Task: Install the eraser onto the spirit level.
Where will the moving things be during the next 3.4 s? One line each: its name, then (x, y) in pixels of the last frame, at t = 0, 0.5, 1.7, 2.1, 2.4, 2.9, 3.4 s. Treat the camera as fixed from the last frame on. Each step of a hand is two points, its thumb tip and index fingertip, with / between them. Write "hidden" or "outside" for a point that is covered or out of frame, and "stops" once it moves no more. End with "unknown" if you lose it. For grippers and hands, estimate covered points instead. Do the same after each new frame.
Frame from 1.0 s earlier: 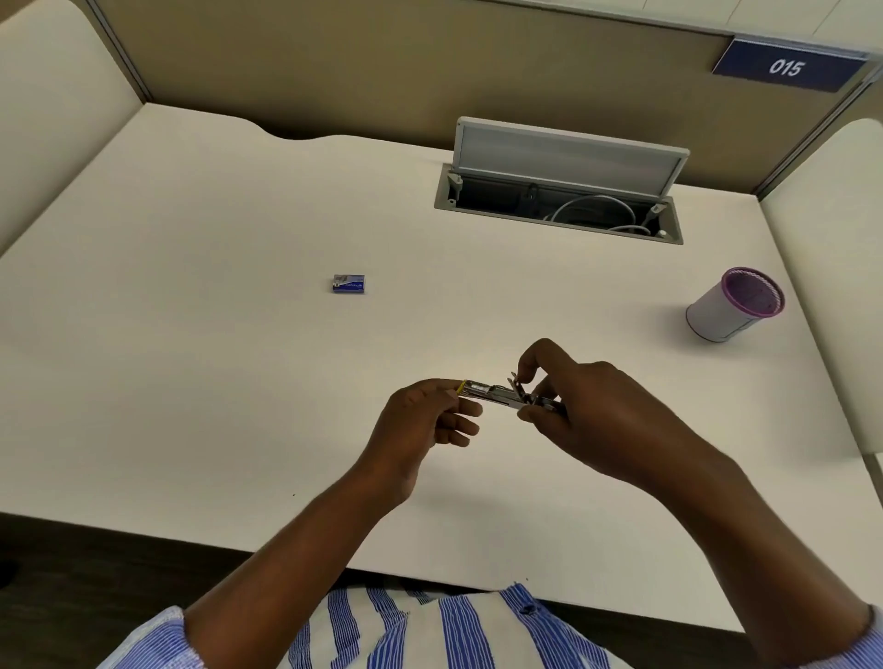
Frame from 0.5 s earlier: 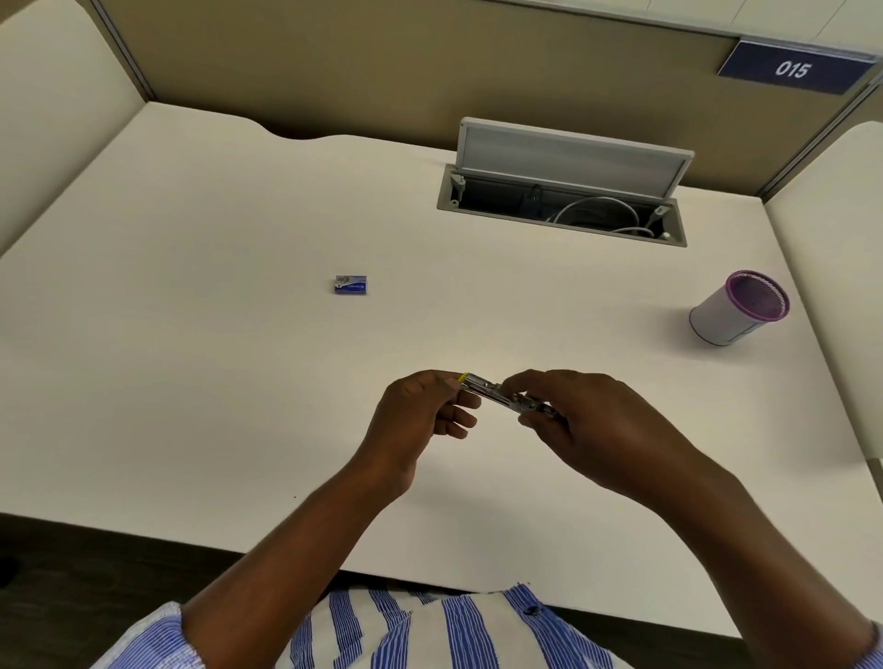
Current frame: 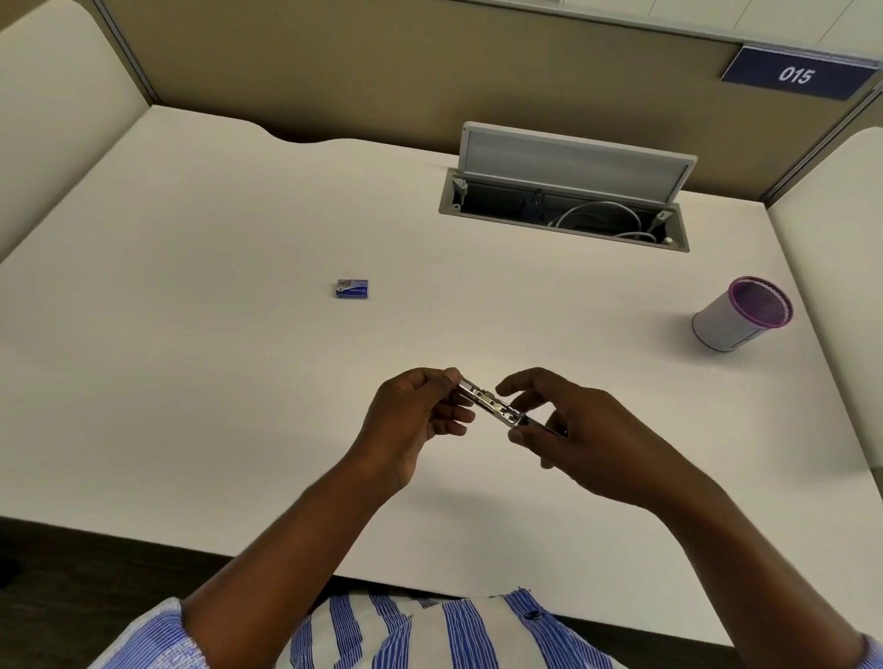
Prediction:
small yellow and metal stapler: (497, 407) (504, 422) (497, 410) (500, 414) (502, 408) (571, 350) (576, 344)
left hand: (454, 375)/(466, 385) (493, 401)/(496, 386) (495, 383)/(491, 382) (492, 375)/(489, 385) (503, 375)/(495, 368) (467, 399)/(444, 368) (447, 415)/(426, 382)
right hand: (513, 430)/(499, 395) (531, 374)/(493, 402) (498, 394)/(478, 368) (502, 399)/(486, 378) (493, 409)/(487, 384) (559, 365)/(571, 360) (569, 358)/(590, 356)

